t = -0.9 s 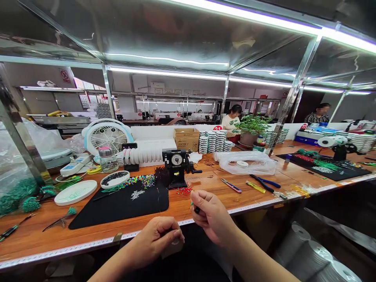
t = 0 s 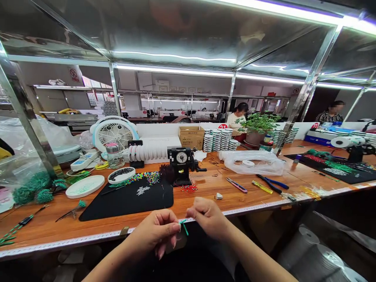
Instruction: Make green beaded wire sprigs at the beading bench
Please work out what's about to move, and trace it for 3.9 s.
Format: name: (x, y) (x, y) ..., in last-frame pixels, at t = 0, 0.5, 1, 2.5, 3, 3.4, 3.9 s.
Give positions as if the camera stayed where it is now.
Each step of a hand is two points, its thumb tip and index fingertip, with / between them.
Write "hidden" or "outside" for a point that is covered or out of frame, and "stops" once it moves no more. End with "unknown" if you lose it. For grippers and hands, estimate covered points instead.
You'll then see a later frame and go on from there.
thin wire strand with green piece: (184, 225) (199, 205) (190, 219) (191, 221) (192, 219) (195, 223) (193, 217)
left hand: (182, 224)/(177, 231) (181, 232)/(179, 239) (192, 225)/(185, 230) (193, 223)/(187, 231) (193, 236)/(195, 228) (193, 232)/(187, 240) (186, 232)/(181, 244)
right hand: (189, 210)/(191, 222) (205, 188)/(211, 204) (194, 195)/(202, 212) (188, 199)/(194, 219) (193, 196)/(197, 216) (199, 194)/(206, 212) (203, 192)/(208, 208)

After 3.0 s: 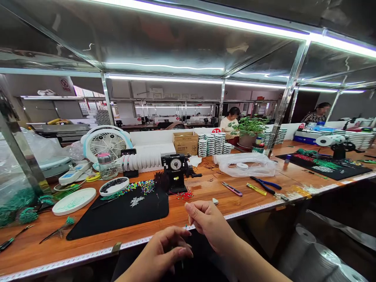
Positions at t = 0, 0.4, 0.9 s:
left hand: (188, 246)/(191, 238) (188, 242)/(183, 251) (181, 242)/(176, 256)
right hand: (186, 204)/(191, 224) (192, 202)/(200, 219) (196, 199)/(202, 215)

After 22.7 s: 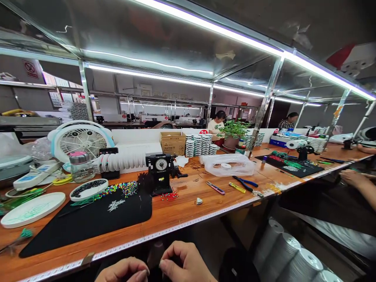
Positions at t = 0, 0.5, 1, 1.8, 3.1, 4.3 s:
pink and purple thread snips: (216, 188) (213, 186) (199, 196) outside outside (220, 190)
right hand: (163, 267)/(161, 269) (211, 195)/(210, 193) (202, 201)/(201, 203) (158, 257)/outside (154, 264)/outside outside/(160, 250)

